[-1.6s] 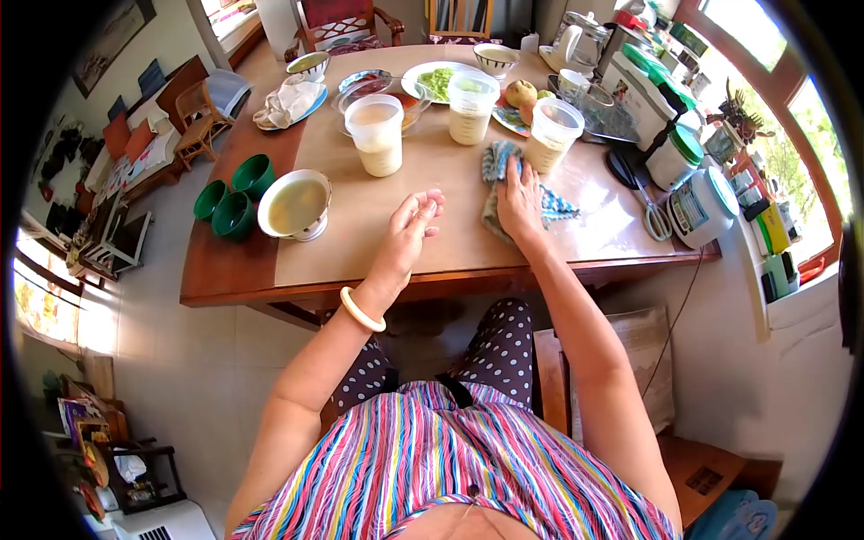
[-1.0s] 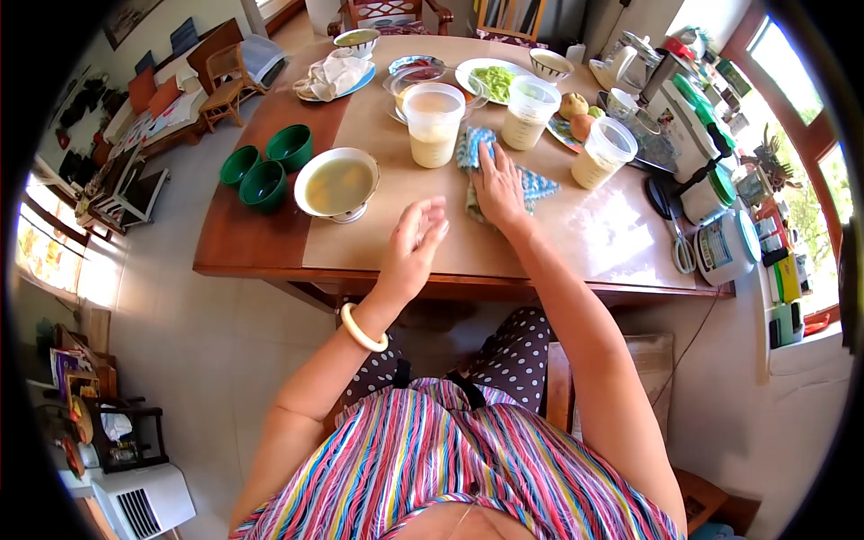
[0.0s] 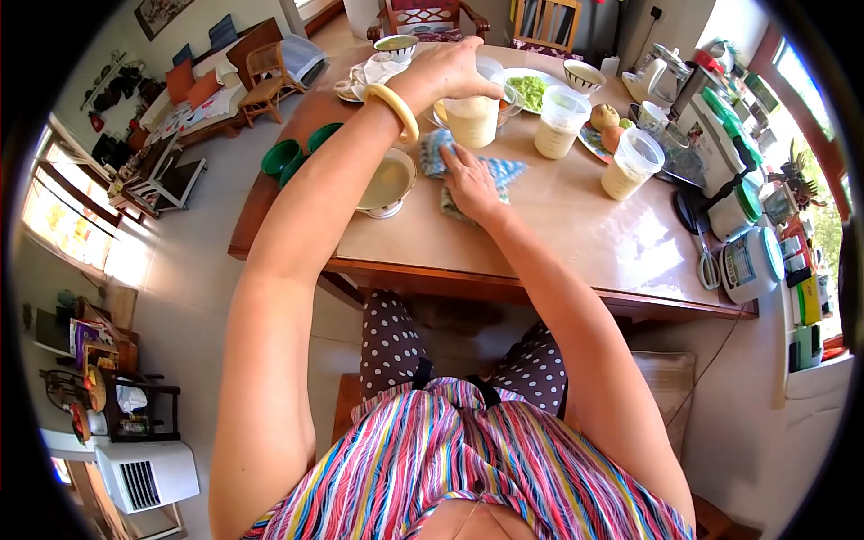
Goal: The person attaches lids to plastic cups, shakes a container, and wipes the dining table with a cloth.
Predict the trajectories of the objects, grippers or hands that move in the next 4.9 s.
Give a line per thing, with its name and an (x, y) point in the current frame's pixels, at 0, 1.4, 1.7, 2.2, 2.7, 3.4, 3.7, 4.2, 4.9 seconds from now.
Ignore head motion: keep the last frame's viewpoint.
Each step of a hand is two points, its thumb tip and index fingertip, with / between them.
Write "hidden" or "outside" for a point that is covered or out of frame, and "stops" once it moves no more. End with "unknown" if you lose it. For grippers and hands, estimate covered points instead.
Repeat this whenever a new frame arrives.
blue and white checked cloth: (467, 173) (692, 269) (692, 269) (692, 269) (674, 263) (552, 119) (550, 116) (652, 214) (669, 237)
clear plastic cup of powder: (473, 111) (498, 143) stops
clear plastic measuring cup of powder: (560, 123) (560, 123) (559, 125) (556, 161) stops
clear plastic measuring cup of powder: (630, 165) (630, 165) (625, 165) (605, 178) stops
left hand: (496, 95)/(474, 40) (588, 131)/(577, 67) (580, 128)/(569, 80) (578, 163)/(578, 106) (613, 192)/(620, 124) (616, 195)/(633, 148) (619, 194)/(639, 147) (621, 197)/(629, 150) (511, 307)/(524, 305)
right hand: (448, 175)/(442, 147) (666, 184)/(686, 169) (614, 153)/(649, 119) (597, 171)/(622, 121) (648, 247)/(648, 221) (544, 151)/(532, 124) (546, 157)/(532, 133) (648, 214)/(642, 190) (553, 301)/(548, 261)

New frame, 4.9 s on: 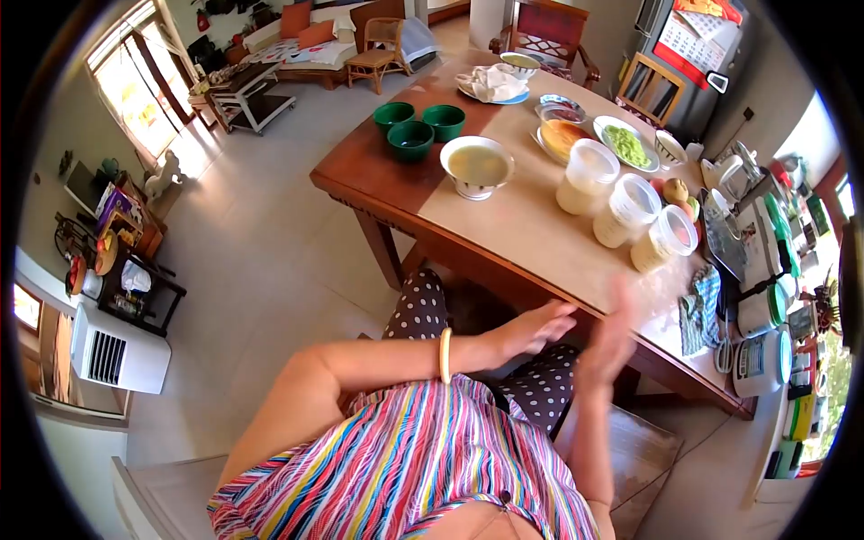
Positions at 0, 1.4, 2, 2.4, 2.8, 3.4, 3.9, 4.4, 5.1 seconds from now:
dark green domed lid: (410, 140) (388, 168) (386, 150) (386, 150) (386, 150) (386, 150) (407, 175) (627, 320) (646, 180)
dark green domed lid: (393, 117) (393, 117) (396, 117) (388, 89) (393, 84) (401, 119) stops
dark green domed lid: (443, 123) (443, 123) (436, 120) (462, 120) (465, 130) stops
left hand: (561, 309)/(567, 317) (355, 158)/(371, 155) (382, 124)/(389, 117) (367, 90)/(379, 92) (368, 84)/(385, 86) (383, 103)/(390, 113) (412, 189)/(394, 142) (609, 361)/(612, 266) (625, 253)/(601, 201)
right hand: (603, 308)/(608, 276) (413, 222)/(415, 195) (449, 135)/(448, 127) (472, 101)/(465, 111) (482, 119)/(485, 120) (476, 144)/(471, 124) (496, 278)/(509, 245) (616, 330)/(644, 286) (632, 174)/(649, 150)

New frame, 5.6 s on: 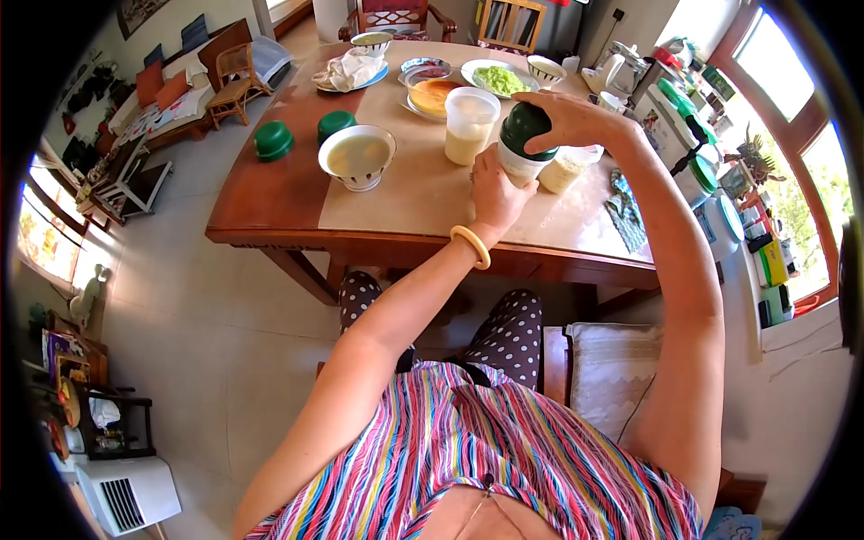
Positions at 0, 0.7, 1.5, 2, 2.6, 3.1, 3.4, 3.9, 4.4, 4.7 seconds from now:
clear plastic measuring cup of powder: (518, 159) (527, 134) (412, 103) (405, 120) (405, 128) (403, 133) (409, 130) (434, 138) (448, 172) (448, 174)
dark green domed lid: (528, 131) (573, 81) (467, 215) (467, 215) (467, 215) (467, 215) (467, 215) (467, 215) (493, 206) (484, 130)
left hand: (533, 182)/(504, 144) (540, 176)/(501, 119) (447, 132)/(390, 101) (350, 136)/(376, 114) (339, 148)/(352, 124) (340, 148)/(347, 102) (352, 148)/(357, 107) (428, 167)/(409, 117) (473, 206)/(430, 156) (467, 210)/(426, 146)
right hand: (528, 148)/(517, 99) (558, 91)/(572, 47) (405, 167)/(439, 91) (397, 169)/(429, 105) (403, 174)/(434, 111) (399, 179)/(433, 117) (401, 175)/(430, 120) (427, 194)/(430, 138) (499, 227)/(500, 171) (512, 148)/(515, 95)

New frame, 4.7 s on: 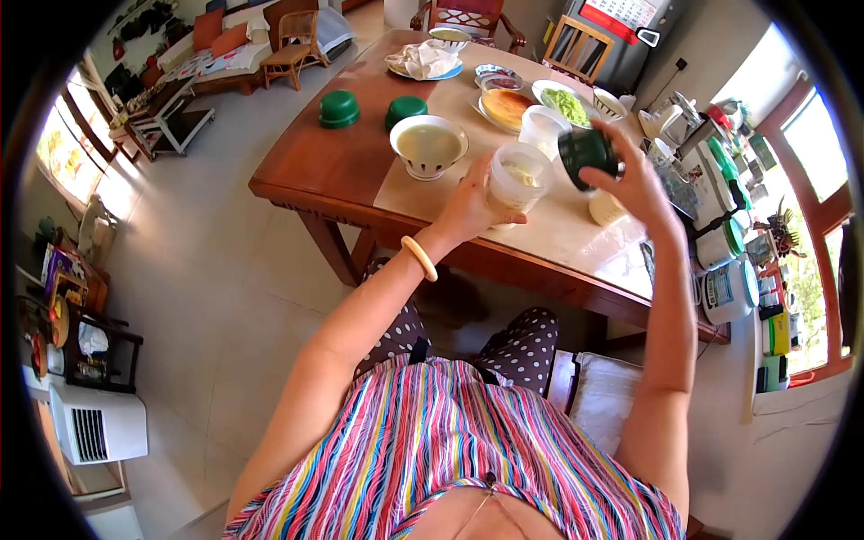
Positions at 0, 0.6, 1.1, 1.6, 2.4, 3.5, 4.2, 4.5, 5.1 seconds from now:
clear plastic measuring cup of powder: (517, 184) (520, 184) (519, 183) (520, 184) (515, 191) (574, 184) (551, 96) outside (474, 45)
dark green domed lid: (587, 157) (497, 158) (505, 162) (514, 159) (534, 175) (659, 189) (615, 59) outside (479, 23)
left hand: (526, 222)/(501, 152) (523, 218)/(505, 165) (522, 217)/(505, 167) (523, 218)/(508, 168) (532, 218)/(507, 175) (558, 196)/(564, 172) (474, 85)/(521, 105) (336, 116)/(326, 96) (340, 143)/(331, 123)
right hand: (583, 175)/(594, 127) (529, 175)/(518, 126) (511, 159)/(520, 121) (530, 178)/(513, 120) (507, 154)/(538, 140) (632, 158)/(647, 111) (610, 37)/(610, 19) outside (467, 16)/(485, 12)

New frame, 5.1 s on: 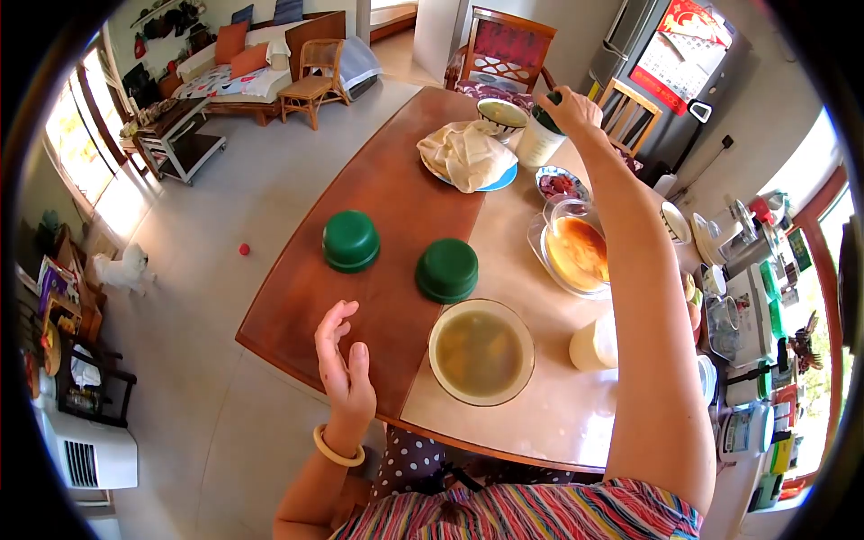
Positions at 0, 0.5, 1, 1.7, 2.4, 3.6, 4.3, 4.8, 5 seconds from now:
dark green domed lid: (351, 240) (351, 240) (357, 233) (649, 442) (592, 422) (614, 426) (620, 437) (624, 447) (741, 428)
dark green domed lid: (447, 270) (447, 270) (447, 270) (447, 270) (447, 270) (594, 448) (586, 440) (581, 433) (570, 437)
left hand: (357, 344)/(342, 305) (361, 329)/(346, 301) (378, 243)/(329, 195) (641, 458)/(676, 415) (535, 481)/(542, 464) (578, 454)/(613, 425) (576, 449)/(599, 406) (574, 446)/(588, 395) (602, 456)/(638, 431)
right hand: (536, 96)/(555, 91) (571, 69)/(593, 74) (672, 407)/(710, 337) (700, 429)/(718, 381) (609, 436)/(641, 399) (594, 443)/(653, 399) (596, 454)/(664, 416) (602, 464)/(665, 424) (726, 445)/(761, 401)

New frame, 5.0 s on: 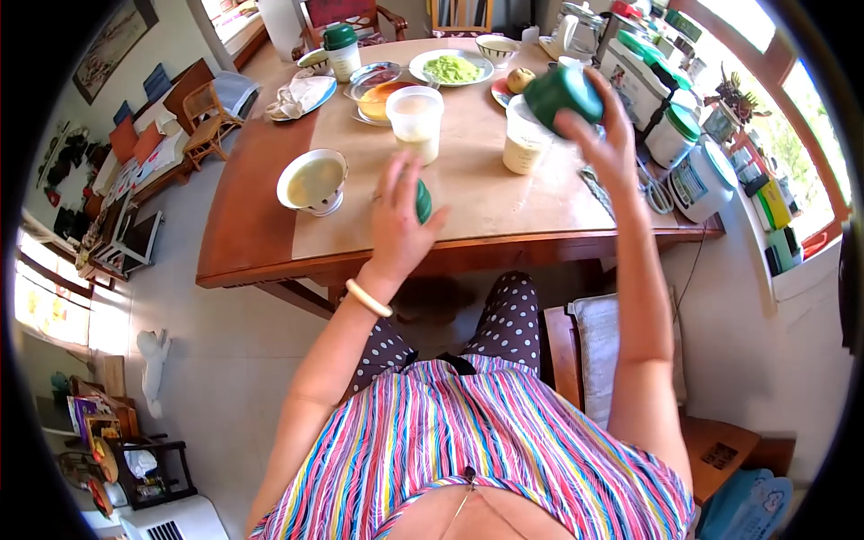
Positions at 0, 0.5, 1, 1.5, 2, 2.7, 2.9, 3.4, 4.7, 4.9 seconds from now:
clear plastic measuring cup of powder: (527, 138) (529, 132) (530, 130) (530, 131) (527, 134) (527, 136) (528, 136) (526, 139) (532, 162) (534, 131)
dark green domed lid: (563, 99) (538, 101) (535, 106) (533, 106) (533, 107) (529, 111) (528, 112) (522, 110) (562, 122) (558, 88)
left hand: (443, 206)/(416, 150) (549, 158)/(519, 118) (546, 156)/(518, 125) (546, 158)/(518, 124) (541, 163)/(514, 123) (542, 163)/(515, 124) (542, 164)/(512, 126) (545, 165)/(513, 133) (482, 159)/(515, 163) (471, 129)/(518, 132)
right hand: (554, 119)/(582, 73) (541, 111)/(529, 74) (523, 111)/(543, 96) (527, 119)/(522, 87) (551, 121)/(506, 90) (512, 111)/(509, 84) (506, 107)/(518, 85) (507, 93)/(522, 85) (554, 97)/(554, 86) (541, 72)/(549, 43)

